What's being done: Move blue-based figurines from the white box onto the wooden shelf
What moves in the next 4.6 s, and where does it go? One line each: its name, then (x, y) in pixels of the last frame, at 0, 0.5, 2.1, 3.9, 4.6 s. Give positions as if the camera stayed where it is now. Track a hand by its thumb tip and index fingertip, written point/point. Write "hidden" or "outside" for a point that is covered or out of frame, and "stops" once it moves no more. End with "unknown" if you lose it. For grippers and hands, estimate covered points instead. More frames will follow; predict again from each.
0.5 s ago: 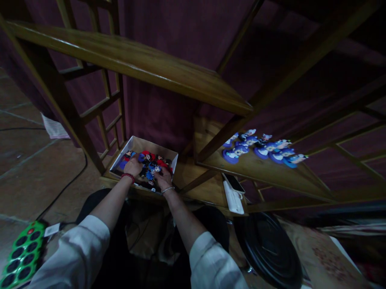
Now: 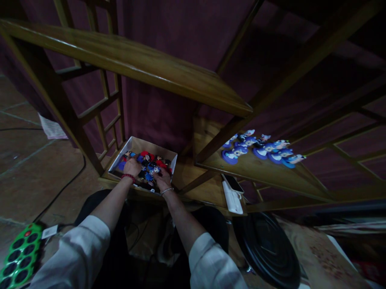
round purple-blue figurine base: hidden hidden (143, 165) (144, 179) (145, 178)
left hand: (138, 162)/(139, 156) (140, 162)/(139, 160) (141, 162)/(144, 162) (149, 171)/(150, 171) (145, 174)/(147, 173)

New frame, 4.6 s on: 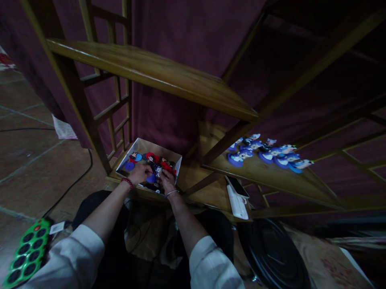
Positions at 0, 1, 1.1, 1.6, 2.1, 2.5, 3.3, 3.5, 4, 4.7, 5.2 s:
round purple-blue figurine base: (151, 178) (154, 169) (154, 169) (154, 168) (156, 168) (157, 167) (154, 168) (154, 169) (157, 169) stops
left hand: (150, 174)/(153, 174) (152, 169)/(155, 163) (152, 169)/(155, 163) (154, 171)/(156, 164) (157, 169)/(158, 166) (158, 167)/(159, 167) (155, 164)/(157, 168) (155, 165)/(158, 168) (156, 167)/(157, 166) stops

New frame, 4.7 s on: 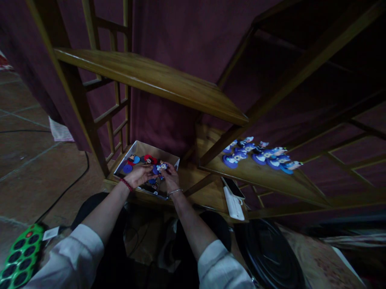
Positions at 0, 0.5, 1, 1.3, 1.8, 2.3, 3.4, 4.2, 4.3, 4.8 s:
left hand: (154, 169)/(155, 167) (154, 166)/(156, 166) (153, 167)/(155, 167) (153, 167)/(156, 166) (155, 168)/(156, 168) (155, 172)/(154, 171) (156, 179)/(156, 176) (155, 180)/(156, 178) (156, 178)/(158, 176) (155, 171)/(160, 167)
right hand: (161, 169)/(164, 163) (160, 168)/(164, 162) (161, 168)/(164, 161) (161, 168)/(164, 162) (161, 169)/(163, 163) (160, 170)/(160, 164) (159, 175)/(154, 170) (159, 177)/(156, 172) (160, 174)/(157, 169) (163, 167)/(160, 160)

